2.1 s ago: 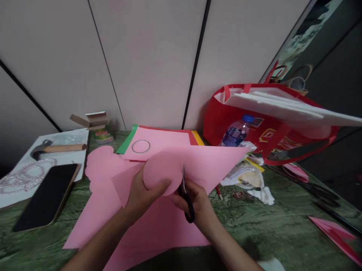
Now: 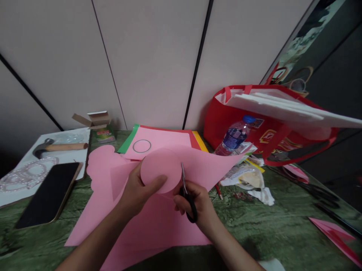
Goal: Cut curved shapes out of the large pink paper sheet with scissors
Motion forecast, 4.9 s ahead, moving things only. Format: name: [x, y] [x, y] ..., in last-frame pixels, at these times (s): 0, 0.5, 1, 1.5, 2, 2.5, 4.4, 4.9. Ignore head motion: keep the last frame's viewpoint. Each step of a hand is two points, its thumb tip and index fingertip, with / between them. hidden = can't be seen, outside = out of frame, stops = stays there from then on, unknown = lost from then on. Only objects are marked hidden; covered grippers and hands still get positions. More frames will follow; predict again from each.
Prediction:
left hand: [165, 175]/[161, 164] [163, 172]/[159, 165] [162, 171]/[159, 165] [172, 180]/[167, 197] [174, 187]/[167, 186] unknown
right hand: [171, 196]/[176, 199] [171, 196]/[176, 200] [171, 197]/[176, 201] [170, 199]/[174, 200] [171, 202]/[179, 182] [172, 203]/[179, 194] [173, 200]/[179, 200] [172, 198]/[178, 198]

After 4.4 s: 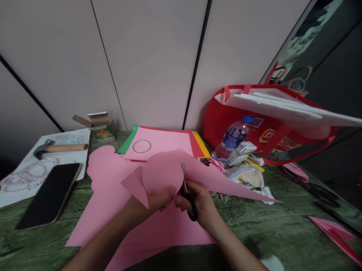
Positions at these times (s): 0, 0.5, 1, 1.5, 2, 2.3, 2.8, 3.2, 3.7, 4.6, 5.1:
black-handled scissors: [187, 193] [187, 193] [187, 193] [183, 195] [172, 184] [178, 186] stops
large pink paper sheet: [193, 169] [193, 169] [193, 168] [193, 173] [187, 171] [192, 171] [191, 174] stops
pink paper circle: [163, 174] [162, 173] [161, 171] [160, 171] [150, 169] [156, 173] stops
left hand: [174, 188]/[166, 205] [173, 187]/[163, 206] [170, 183]/[164, 198] [168, 179]/[163, 196] [158, 177]/[153, 187] [162, 183]/[158, 190] [164, 183]/[162, 184] [163, 183]/[159, 190] [162, 182]/[159, 189] [162, 181]/[160, 187] [164, 182]/[162, 191]
right hand: [173, 199]/[179, 199] [172, 198]/[178, 198] [172, 197]/[177, 198] [168, 201]/[173, 194] [155, 186]/[161, 186] [165, 193]/[166, 191] [164, 200]/[169, 192] [165, 199]/[169, 192] [164, 200]/[171, 193] [166, 197]/[171, 192] [165, 196]/[170, 192]

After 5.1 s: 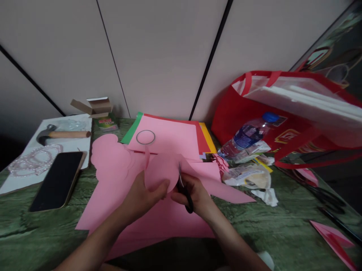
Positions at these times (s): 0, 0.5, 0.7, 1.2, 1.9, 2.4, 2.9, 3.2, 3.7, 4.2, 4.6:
pink paper circle: [162, 173] [162, 173] [162, 173] [161, 173] [160, 173] [159, 169] [158, 166] [160, 169] [160, 168] [164, 171] [165, 170]
left hand: [168, 182]/[166, 191] [169, 183]/[166, 191] [168, 182]/[166, 191] [168, 183]/[165, 192] [167, 181]/[163, 189] [164, 178]/[161, 186] [162, 170]/[159, 178] [170, 176]/[164, 181] [171, 175]/[169, 195] [171, 183]/[168, 188] [172, 183]/[169, 187]

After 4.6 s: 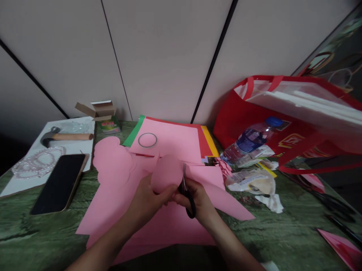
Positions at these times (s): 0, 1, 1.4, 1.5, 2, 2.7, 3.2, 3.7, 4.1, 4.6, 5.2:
pink paper circle: [167, 174] [166, 173] [165, 173] [165, 173] [164, 172] [163, 169] [163, 167] [165, 171] [165, 170] stops
left hand: [175, 187]/[171, 192] [176, 187]/[173, 196] [175, 187]/[173, 197] [175, 187]/[173, 197] [172, 185]/[170, 195] [170, 183]/[164, 198] [168, 177]/[162, 195] [170, 181]/[163, 196] [169, 181]/[162, 195] [169, 180]/[162, 192] [167, 177]/[159, 191]

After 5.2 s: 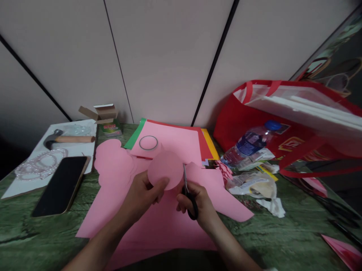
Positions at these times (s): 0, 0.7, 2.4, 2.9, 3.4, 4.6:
black-handled scissors: [188, 193] [188, 192] [196, 192] [200, 185] [195, 185] [187, 195]
large pink paper sheet: [206, 185] [207, 187] [176, 159] [164, 148] [159, 168] [164, 162]
pink paper circle: [166, 170] [160, 164] hidden hidden hidden hidden
left hand: [167, 180]/[160, 194] [164, 172]/[158, 195] [145, 159]/[141, 163] unknown
right hand: [174, 195]/[179, 198] [175, 192]/[180, 198] [181, 190]/[184, 189] [184, 182]/[193, 180] [183, 185]/[185, 182] [174, 197]/[176, 194]

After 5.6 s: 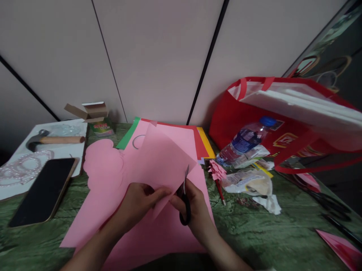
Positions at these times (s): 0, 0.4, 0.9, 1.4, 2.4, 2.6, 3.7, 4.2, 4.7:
large pink paper sheet: [159, 164] [160, 168] [160, 169] [161, 170] [161, 171] [162, 171] [162, 170] [161, 170] hidden
left hand: [170, 188]/[158, 206] [167, 183]/[159, 200] [169, 185]/[161, 205] [169, 186]/[161, 207] [170, 187]/[151, 203] stops
right hand: [168, 197]/[179, 196] [169, 196]/[178, 193] [169, 195]/[175, 189] [170, 193]/[175, 191] [170, 195]/[179, 192] [170, 196]/[179, 192] [171, 194]/[179, 187] [171, 194]/[182, 194] [171, 192]/[179, 193]

